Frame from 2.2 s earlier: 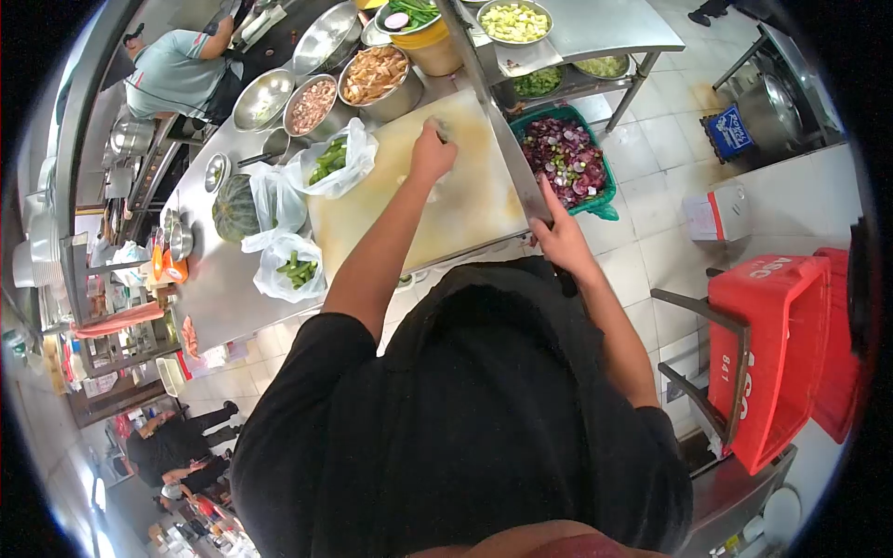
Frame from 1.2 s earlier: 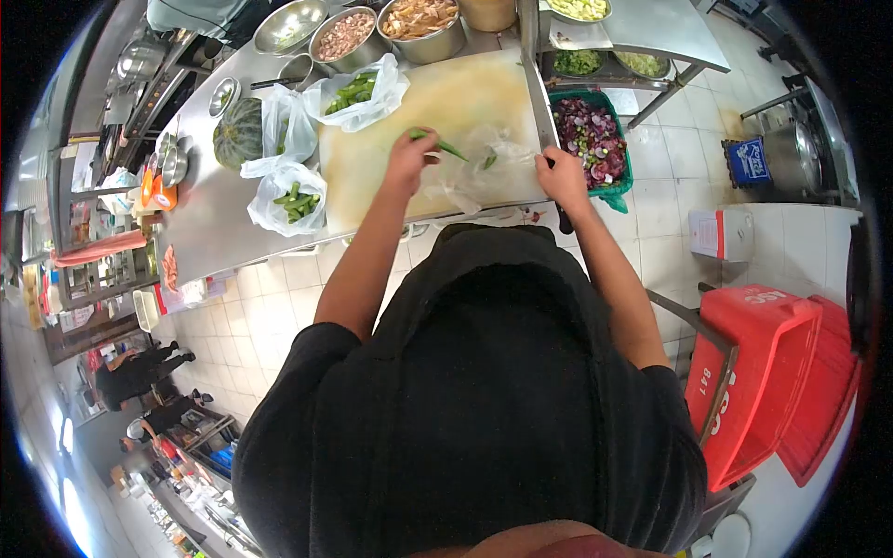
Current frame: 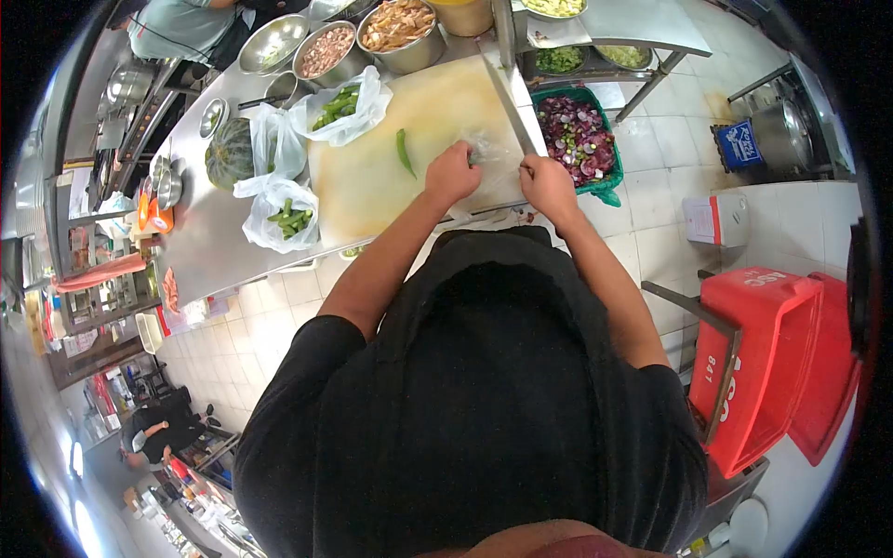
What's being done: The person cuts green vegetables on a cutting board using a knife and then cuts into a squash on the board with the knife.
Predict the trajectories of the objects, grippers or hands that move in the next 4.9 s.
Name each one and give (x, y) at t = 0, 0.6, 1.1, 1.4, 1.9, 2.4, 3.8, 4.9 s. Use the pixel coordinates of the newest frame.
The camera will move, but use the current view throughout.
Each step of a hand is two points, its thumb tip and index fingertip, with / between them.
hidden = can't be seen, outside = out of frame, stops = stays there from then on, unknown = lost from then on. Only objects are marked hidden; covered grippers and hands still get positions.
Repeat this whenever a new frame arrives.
large kitchen knife with black handle: (525, 142) (546, 143) (536, 159) (569, 152) (652, 130) (632, 108) (513, 193) (501, 197)
clear plastic bag: (488, 162) (470, 174) (500, 186) (519, 192) (589, 143) (594, 147) hidden hidden
green okra pod: (472, 156) (452, 157) (485, 166) (500, 168) (464, 158) (463, 174) (467, 163) (460, 170)
left hand: (473, 166)/(468, 155) (448, 164)/(450, 150) (492, 174)/(493, 166) (494, 178)/(498, 184) (452, 171)/(450, 164) (451, 182)/(445, 170) (462, 171)/(467, 159) (458, 179)/(453, 170)
right hand: (520, 169)/(524, 167) (541, 153)/(534, 145) (519, 174)/(517, 175) (553, 178)/(551, 180) (635, 129)/(631, 130) (607, 118)/(624, 114) (543, 230)/(522, 195) (524, 225)/(510, 188)

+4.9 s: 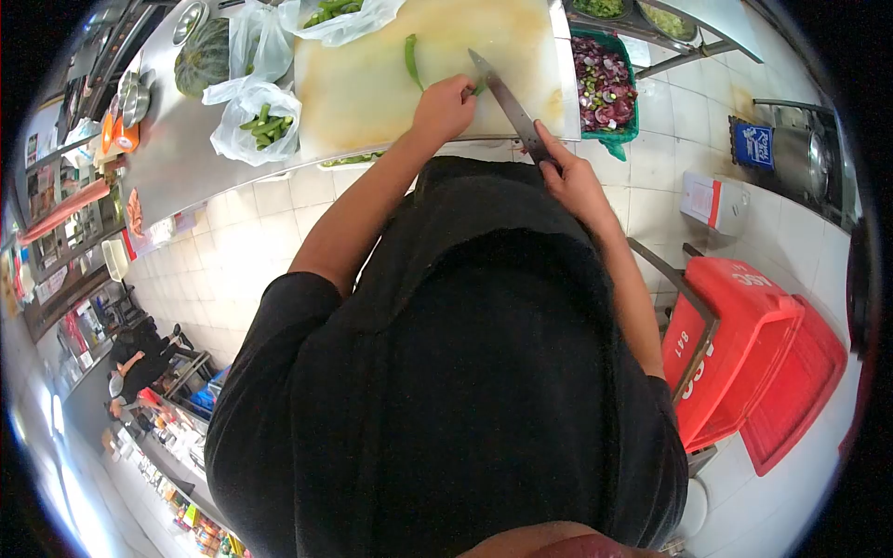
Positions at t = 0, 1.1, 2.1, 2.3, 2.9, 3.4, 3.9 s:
large kitchen knife with black handle: (525, 128) (557, 158) (602, 158) (602, 157) (599, 145) (514, 103) (508, 98)
green okra pod: (412, 60) (412, 60) (412, 60) (412, 60) (409, 57) (452, 66) (460, 67)
green okra pod: (476, 89) (490, 90) (486, 63) (423, 26) hidden hidden hidden
left hand: (473, 98)/(469, 87) (488, 111)/(488, 101) (483, 71)/(484, 62) (425, 30)/(422, 22) (410, 57)/(402, 45) (453, 77)/(456, 61) (455, 76)/(459, 59)
right hand: (544, 164)/(537, 121) (588, 212)/(576, 168) (606, 188)/(612, 151) (606, 195)/(613, 158) (603, 182)/(611, 142) (554, 152)/(527, 104) (539, 143)/(517, 100)

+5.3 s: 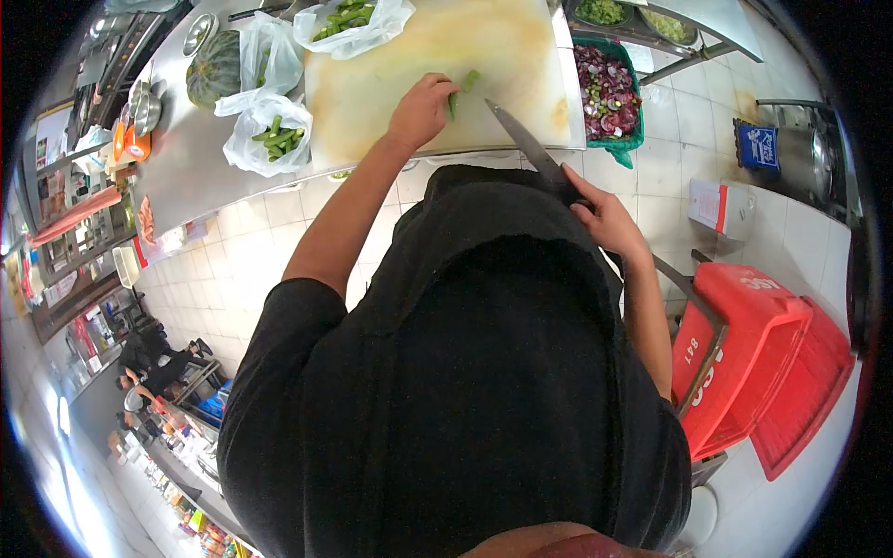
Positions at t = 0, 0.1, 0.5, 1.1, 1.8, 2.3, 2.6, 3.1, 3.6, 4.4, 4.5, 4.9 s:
large kitchen knife with black handle: (544, 162) (549, 163) (550, 157) (588, 122) (549, 122) (538, 104) (512, 113) (592, 99) (394, 87) (224, 47) (218, 58) (202, 120)
green okra pod: (455, 96) (462, 92) (481, 101) (482, 77) outside hidden hidden hidden hidden hidden hidden hidden
green and yellow squash: (215, 70) (215, 70) (215, 70) (215, 70) (215, 70) (215, 70) (215, 70) (215, 70) (215, 70) (212, 74) (215, 81) (191, 157)
left hand: (443, 99)/(455, 88) (446, 101)/(457, 91) (476, 117)/(473, 111) (453, 92)/(452, 80) (368, 22)/(356, 16) (337, 34)/(330, 24) (296, 58)/(290, 50) (228, 111)/(221, 105) (186, 113)/(182, 120) (190, 79)/(191, 75) (192, 85)/(192, 83) (169, 167)/(175, 160)
right hand: (576, 209)/(564, 164) (581, 211)/(570, 165) (587, 202)/(566, 160) (605, 161)/(600, 122) (576, 151)/(558, 110) (558, 138)/(549, 101) (526, 144)/(525, 105) (582, 127)/(602, 110) (416, 121)/(405, 85) (226, 54)/(229, 42) (221, 66)/(223, 52) (202, 130)/(209, 124)

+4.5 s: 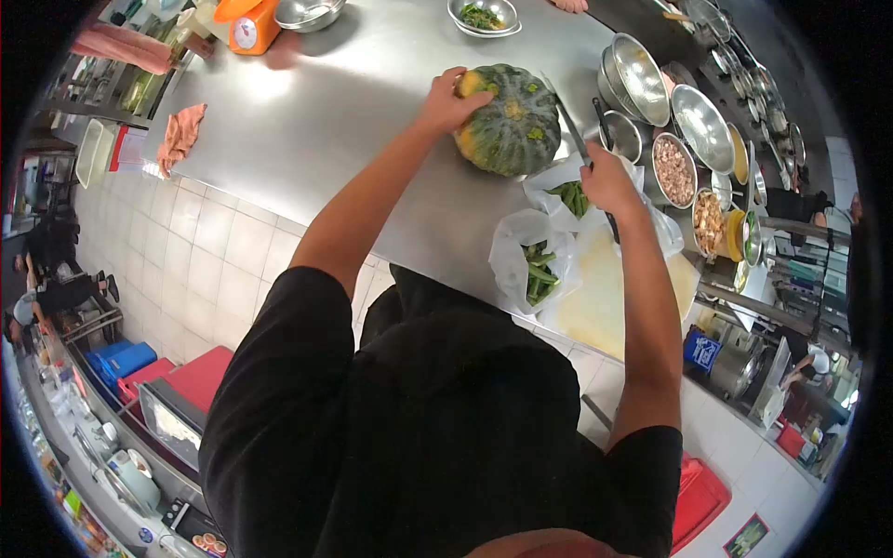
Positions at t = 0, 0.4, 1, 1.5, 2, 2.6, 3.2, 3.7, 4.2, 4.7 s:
large kitchen knife with black handle: (580, 146) (503, 176) (469, 146) (610, 252) (665, 334) (652, 392) (644, 433) (650, 429) (666, 416) (656, 420)
green and yellow squash: (507, 120) (408, 172) (402, 181) (519, 259) (625, 321) (627, 320) (632, 325) stops
left hand: (489, 94)/(461, 72) (373, 154)/(356, 136) (353, 166)/(351, 153) (484, 247)/(473, 201) (639, 315)/(627, 287) (630, 312)/(612, 277) (637, 316)/(636, 278) (633, 319)/(635, 283) (633, 324)/(633, 286) (644, 317)/(647, 285)
right hand: (586, 168)/(585, 146) (503, 194)/(502, 188) (465, 161)/(465, 160) (598, 270)/(594, 260) (657, 339)/(653, 336) (645, 408)/(652, 394) (639, 461)/(655, 430) (654, 453)/(662, 420) (674, 428)/(670, 393) (658, 433)/(663, 394)

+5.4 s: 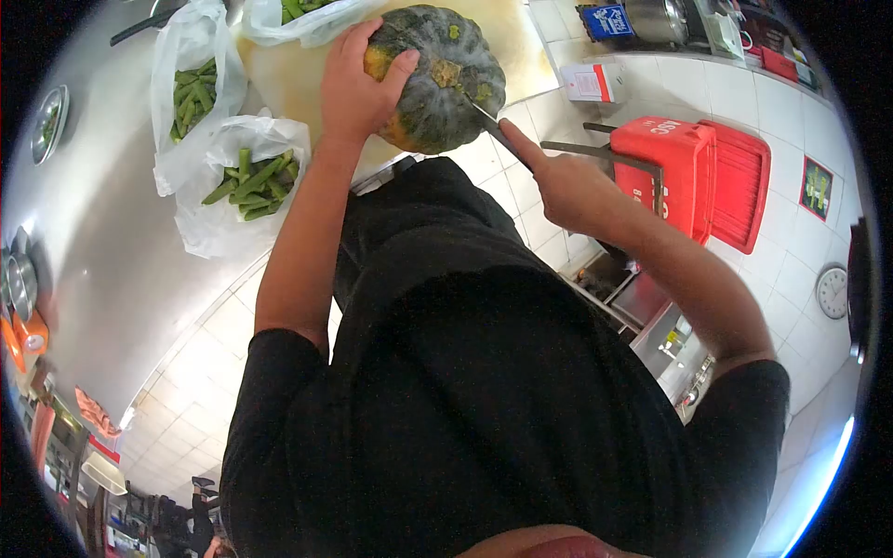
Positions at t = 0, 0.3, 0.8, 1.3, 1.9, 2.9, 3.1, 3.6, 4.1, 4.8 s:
large kitchen knife with black handle: (505, 139) (502, 129) (491, 113) (496, 129) (480, 124) (497, 139) (505, 142) (489, 128) (513, 127) (541, 138)
green and yellow squash: (435, 78) (442, 68) (432, 63) (424, 62) (442, 57) (469, 82) (480, 83) (481, 68) (488, 73) (515, 71)
left hand: (419, 57)/(382, 23) (425, 47)/(389, 9) (406, 17)/outside (396, 10)/outside (424, 2)/outside (453, 23)/(435, 8) (482, 31)/(460, 8) (487, 13)/outside (492, 23)/(469, 1) (544, 98)/(543, 45)
right hand: (553, 190)/(507, 122) (546, 179)/(506, 115) (539, 166)/(498, 110) (519, 159)/(511, 122) (496, 150)/(493, 136) (509, 162)/(511, 151) (513, 161)/(518, 154) (497, 141)/(504, 136) (519, 145)/(519, 132) (551, 161)/(553, 148)

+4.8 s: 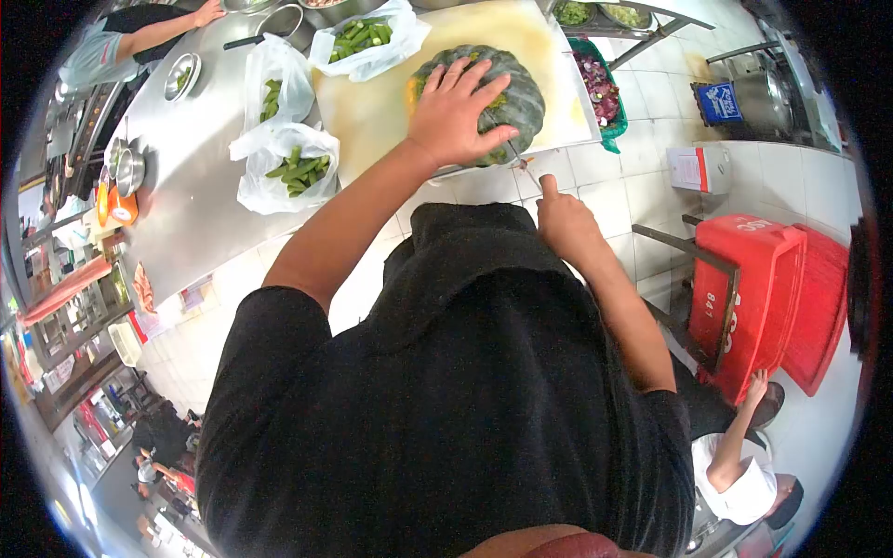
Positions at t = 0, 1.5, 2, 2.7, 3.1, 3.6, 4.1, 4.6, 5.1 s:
large kitchen knife with black handle: (534, 181) (533, 172) (548, 169) (594, 226) (604, 173) (572, 204) (552, 194) (554, 187) (555, 186)
green and yellow squash: (477, 105) (515, 93) (510, 88) (505, 92) (497, 92) (498, 87) (495, 87) stops
left hand: (513, 132)/(508, 78) (537, 79)/(533, 43) (556, 108)/(553, 64) (500, 61)/(498, 37) (463, 84)/(447, 61) (472, 99)/(448, 71) (467, 101)/(443, 73) (469, 106)/(466, 81) (469, 107)/(467, 85)
right hand: (542, 207)/(549, 194) (544, 200)/(543, 187) (562, 211)/(563, 200) (595, 260)/(599, 239) (605, 205)/(606, 187) (586, 251)/(589, 191) (571, 249)/(571, 187) (571, 246)/(573, 184) (579, 249)/(575, 185)

